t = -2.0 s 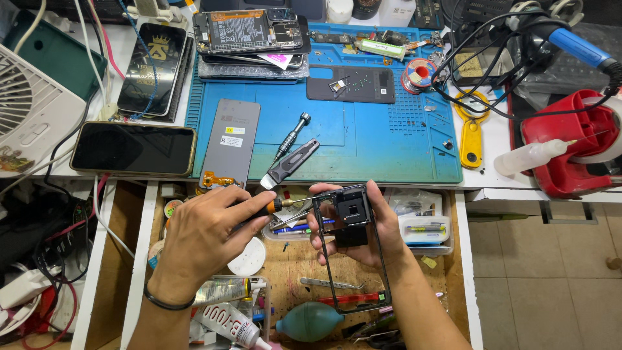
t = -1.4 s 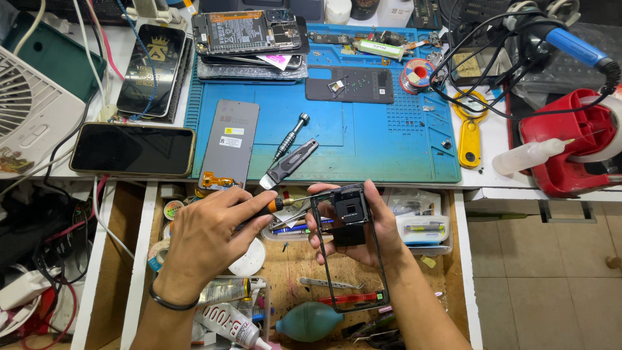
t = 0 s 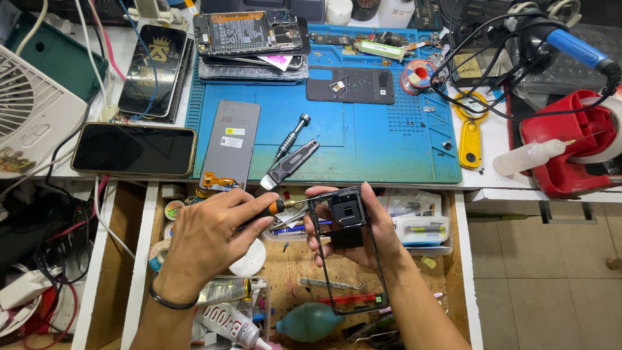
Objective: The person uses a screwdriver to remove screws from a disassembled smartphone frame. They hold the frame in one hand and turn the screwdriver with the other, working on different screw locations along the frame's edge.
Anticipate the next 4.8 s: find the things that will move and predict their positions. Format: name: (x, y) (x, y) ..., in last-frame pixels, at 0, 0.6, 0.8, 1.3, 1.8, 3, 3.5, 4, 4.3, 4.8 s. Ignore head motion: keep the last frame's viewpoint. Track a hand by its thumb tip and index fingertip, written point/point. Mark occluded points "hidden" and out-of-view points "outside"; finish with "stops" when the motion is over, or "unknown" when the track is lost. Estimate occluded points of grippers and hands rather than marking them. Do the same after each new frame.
right hand: (367, 184)/(305, 192) (371, 181)/(308, 185) (372, 182)/(308, 187) (370, 183)/(305, 190) (370, 181)/(308, 188) (365, 185)/(303, 194) (360, 186)/(300, 197) (356, 186)/(298, 201) (355, 185)/(297, 202) (351, 187)/(300, 206)

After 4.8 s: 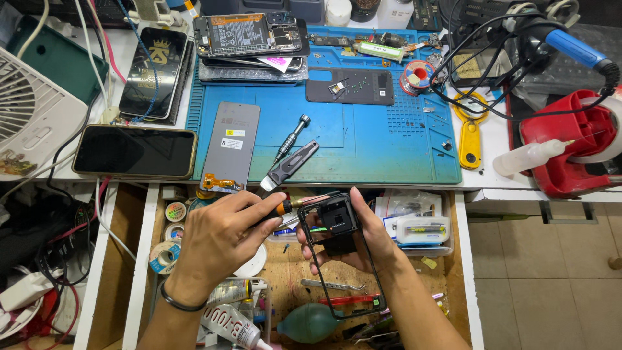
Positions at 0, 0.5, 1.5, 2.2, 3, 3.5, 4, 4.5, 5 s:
orange and black screwdriver: (279, 209) (282, 212) (280, 214) (265, 208) (253, 212) (232, 194) (258, 206) (261, 210) (239, 193)
black smartphone frame: (342, 254) (342, 256) (342, 262) (341, 268) (334, 253) (333, 186) (357, 202) (360, 196) (372, 186)
left hand: (277, 220)/(283, 195) (279, 222)/(285, 198) (277, 224)/(285, 198) (281, 221)/(273, 199) (289, 227)/(277, 222) (269, 205)/(264, 197) (297, 216)/(290, 208) (297, 213)/(293, 212) (263, 207)/(253, 193)
right hand: (351, 188)/(300, 208) (348, 190)/(295, 208) (343, 193)/(298, 220) (345, 194)/(284, 231) (350, 196)/(287, 237) (421, 179)/(343, 162) (347, 231)/(320, 167) (314, 227)/(302, 187) (331, 208)/(323, 176)

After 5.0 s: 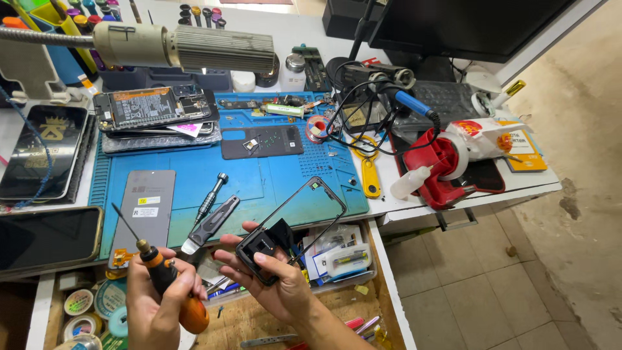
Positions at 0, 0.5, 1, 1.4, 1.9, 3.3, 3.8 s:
orange and black screwdriver: (155, 262) (177, 248) (188, 275) (209, 279) (230, 285) (239, 287) (233, 286)
black smartphone frame: (291, 228) (291, 229) (305, 224) (310, 223) (318, 225) (323, 234) (315, 230)
left hand: (184, 272)/(172, 259) (184, 272)/(183, 232) (195, 279)/(212, 253) (219, 282)/(222, 237) (233, 285)/(240, 247) (241, 286)/(251, 248) (234, 281)/(247, 246)
right hand: (255, 257)/(245, 227) (257, 255)/(249, 225) (269, 244)/(262, 217) (273, 241)/(268, 211) (276, 238)/(272, 209) (278, 240)/(275, 215) (271, 245)/(263, 222)

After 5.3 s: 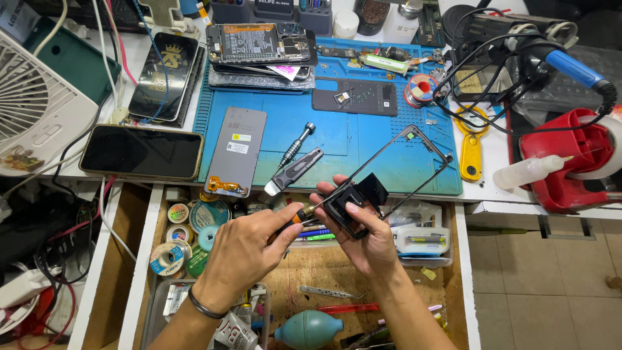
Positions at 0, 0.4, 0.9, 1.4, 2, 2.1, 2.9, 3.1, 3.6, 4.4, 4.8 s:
black smartphone frame: (387, 181) (382, 183) (391, 181) (390, 182) (383, 184) (382, 184) (375, 186) stops
right hand: (347, 207)/(336, 180) (344, 209)/(333, 182) (351, 204)/(342, 178) (349, 205)/(341, 179) (343, 209)/(335, 183) (343, 209)/(333, 183) (335, 213)/(325, 187) (335, 214)/(325, 187) (334, 214)/(325, 187) (337, 215)/(327, 187) (344, 216)/(333, 177)

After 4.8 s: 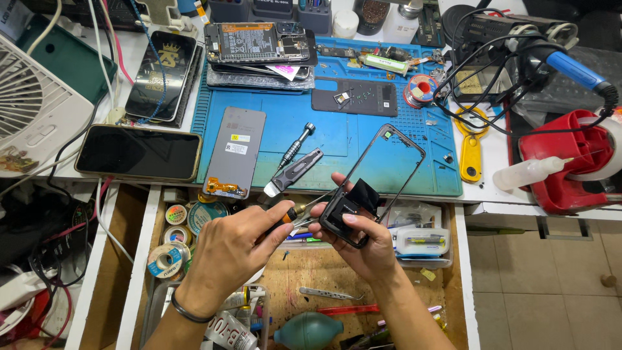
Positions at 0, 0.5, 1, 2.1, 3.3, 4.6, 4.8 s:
black smartphone frame: (373, 185) (356, 190) (371, 186) (371, 189) (355, 193) (341, 200) (339, 201)
right hand: (344, 217)/(334, 178) (334, 231)/(314, 192) (335, 218)/(329, 179) (328, 219)/(325, 187) (317, 227)/(311, 197) (308, 237)/(302, 206) (307, 238)/(301, 208)

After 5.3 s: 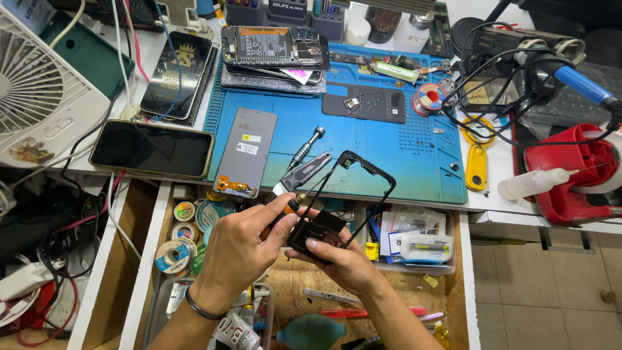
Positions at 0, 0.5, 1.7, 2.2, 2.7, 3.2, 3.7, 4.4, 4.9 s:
orange and black screwdriver: (287, 210) (268, 206) (285, 216) (293, 220) (287, 217) (283, 214) (277, 207) (262, 196) (281, 219)
black smartphone frame: (342, 205) (347, 202) (365, 196) (370, 192) (355, 197) (350, 201) (342, 207) (331, 216) (335, 209)
left hand: (292, 219)/(293, 195) (285, 215)/(281, 197) (301, 225)/(297, 204) (296, 230)/(303, 198) (290, 226)/(297, 195) (285, 221)/(293, 190) (280, 216)/(285, 184) (269, 206)/(271, 176) (306, 224)/(300, 223)
right hand: (311, 243)/(303, 213) (317, 239)/(304, 206) (335, 223)/(329, 185) (347, 225)/(333, 184) (338, 233)/(317, 196) (336, 241)/(310, 205) (329, 248)/(301, 215) (325, 259)/(292, 231) (320, 247)/(304, 203)

